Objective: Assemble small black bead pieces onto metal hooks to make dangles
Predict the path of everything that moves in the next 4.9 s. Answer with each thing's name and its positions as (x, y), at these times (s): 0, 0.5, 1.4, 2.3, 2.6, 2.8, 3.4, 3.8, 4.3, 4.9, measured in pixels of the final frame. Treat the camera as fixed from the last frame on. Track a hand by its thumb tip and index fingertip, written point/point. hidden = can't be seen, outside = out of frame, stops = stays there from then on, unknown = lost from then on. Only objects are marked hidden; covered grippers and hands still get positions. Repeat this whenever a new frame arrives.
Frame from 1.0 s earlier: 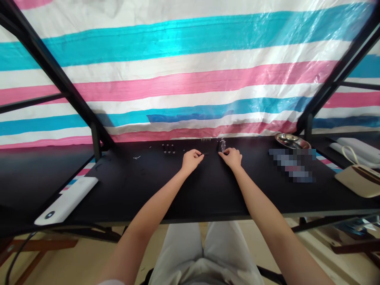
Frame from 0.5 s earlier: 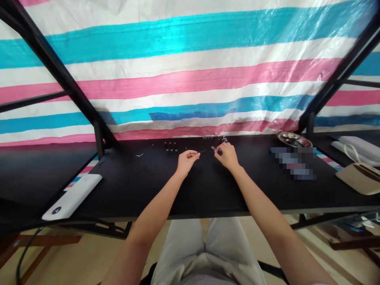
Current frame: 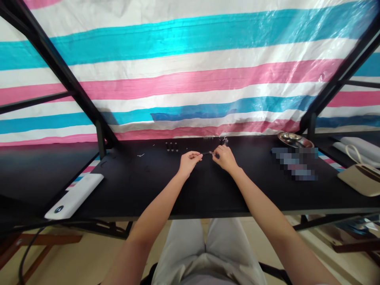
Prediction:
black stem piece: (204, 154) (205, 155) (202, 158) (182, 150) (182, 150) (182, 149) stops
small silver fitting: (211, 153) (209, 155) (204, 158) hidden hidden hidden hidden (183, 150) stops
black stem piece: hidden hidden hidden hidden hidden hidden hidden hidden (221, 143) (205, 150)
left hand: (203, 155)/(201, 156) (203, 156)/(201, 156) (204, 157)/(201, 160) (184, 155)/(183, 156) (184, 153)/(183, 155) (184, 151)/(182, 152) (185, 152)/(182, 153) (205, 158)/(205, 157) (218, 150)/(220, 142) (203, 153)/(201, 152)
right hand: (214, 154)/(215, 156) (214, 155)/(214, 156) (204, 159)/(206, 162) (204, 163)/(200, 161) (204, 163)/(201, 162) (205, 163)/(201, 162) (214, 154)/(212, 155) (228, 151)/(229, 148) (224, 148)/(226, 148) (223, 150)/(223, 152)

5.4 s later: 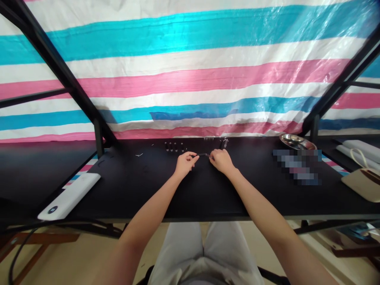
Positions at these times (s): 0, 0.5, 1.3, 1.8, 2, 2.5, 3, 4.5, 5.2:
black stem piece: (202, 154) (204, 158) (203, 159) (198, 156) (195, 154) (187, 148) stops
small silver fitting: (208, 155) (207, 158) (205, 159) (198, 155) (195, 152) (186, 152) (185, 152) (188, 151) (188, 151)
left hand: (199, 157)/(197, 157) (201, 161)/(199, 159) (202, 162)/(200, 161) (199, 160)/(198, 159) (194, 156)/(193, 156) (183, 155)/(181, 159) (184, 156)/(182, 160) (189, 157)/(187, 162) (208, 167)/(210, 161)
right hand: (211, 157)/(212, 158) (210, 158)/(209, 159) (208, 159)/(208, 160) (200, 161)/(200, 162) (196, 158)/(196, 159) (187, 153)/(188, 153) (187, 152)/(188, 152) (202, 150)/(200, 150) (224, 142)/(228, 140)

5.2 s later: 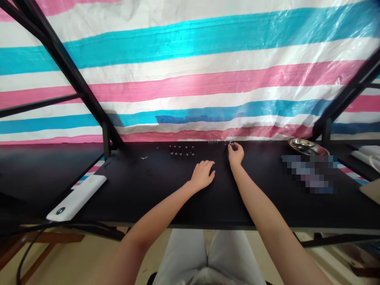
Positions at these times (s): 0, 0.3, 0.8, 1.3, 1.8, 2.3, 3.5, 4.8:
black stem piece: (226, 147) (226, 147) (227, 144) (219, 148) (216, 147) (217, 147) (209, 152) (199, 152)
small silver fitting: (232, 146) (230, 145) (230, 144) (221, 146) (220, 146) (219, 146) (211, 152) (199, 154)
left hand: (214, 171)/(215, 165) (222, 161)/(220, 148) (227, 153)/(228, 141) (220, 151)/(220, 149) (214, 148)/(212, 146) (216, 148)/(214, 147) (210, 152)/(208, 151) (194, 158)/(197, 157)
right hand: (230, 145)/(234, 143) (228, 145)/(230, 143) (228, 145)/(226, 145) (221, 147)/(220, 145) (222, 148)/(218, 144) (222, 150)/(217, 145) (211, 153)/(207, 153) (198, 156)/(198, 154)

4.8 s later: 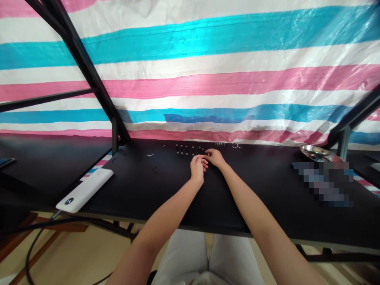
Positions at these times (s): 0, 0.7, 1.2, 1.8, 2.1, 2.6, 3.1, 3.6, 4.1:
left hand: (201, 158)/(204, 158) (203, 157)/(199, 152) (205, 156)/(205, 149) (202, 157)/(204, 157) (206, 158)/(207, 161) (209, 160)/(212, 164) (230, 181)/(231, 170) (231, 182)/(230, 171) (235, 187)/(233, 168)
right hand: (205, 156)/(205, 154) (206, 157)/(206, 156) (206, 159)/(206, 159) (206, 155)/(209, 157) (207, 157)/(209, 154) (214, 160)/(217, 157) (273, 162)/(277, 155) (276, 163)/(284, 155) (267, 165)/(272, 158)

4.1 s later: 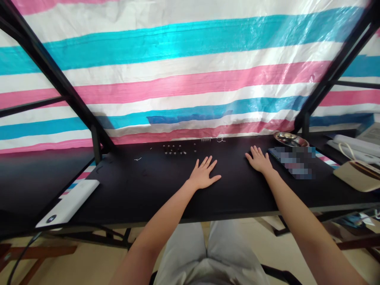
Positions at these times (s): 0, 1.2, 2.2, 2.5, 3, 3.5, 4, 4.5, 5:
black stem piece: (195, 147) (195, 147) (195, 149) (197, 154) (196, 155) (198, 153) (198, 159) (199, 160) (201, 163)
small silver fitting: (195, 151) (195, 151) (195, 151) (198, 155) (199, 154) (199, 153) (198, 156) (200, 158) (202, 161)
left hand: (220, 177)/(217, 161) (209, 171)/(209, 158) (196, 161)/(199, 159) (195, 155)/(195, 154) (194, 155)/(192, 154) (197, 158)/(196, 155) (198, 159)/(197, 158) (200, 161)/(198, 160) (201, 162)/(201, 163)
right hand: (247, 154)/(251, 148) (245, 154)/(250, 146) (195, 150)/(193, 148) (201, 157)/(194, 153) (201, 153)/(200, 154) (203, 152)/(203, 153) (198, 164)/(199, 165) (198, 166)/(199, 167) (201, 168)/(203, 169)

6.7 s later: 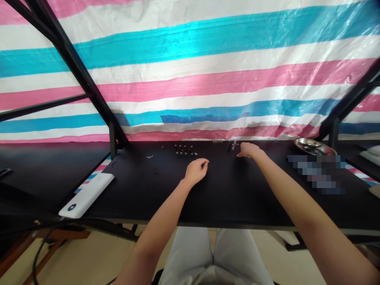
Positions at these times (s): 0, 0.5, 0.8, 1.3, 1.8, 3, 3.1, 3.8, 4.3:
black stem piece: (196, 150) (196, 150) (201, 152) (209, 158) (213, 156) stops
small silver fitting: (196, 154) (196, 154) (202, 153) (212, 158) (215, 156) (207, 159) (207, 159) (205, 160) hidden
left hand: (207, 164)/(209, 163) (189, 154)/(191, 154) (189, 155)/(191, 154) (205, 156)/(203, 157) (210, 158)/(207, 157) (205, 155)/(206, 165) (205, 154)/(206, 165) (205, 153)/(202, 168) (209, 156)/(207, 164)
right hand: (236, 157)/(239, 154) (196, 156)/(198, 153) (202, 152)/(203, 153) (213, 160)/(213, 158) (216, 156)/(217, 155) stops

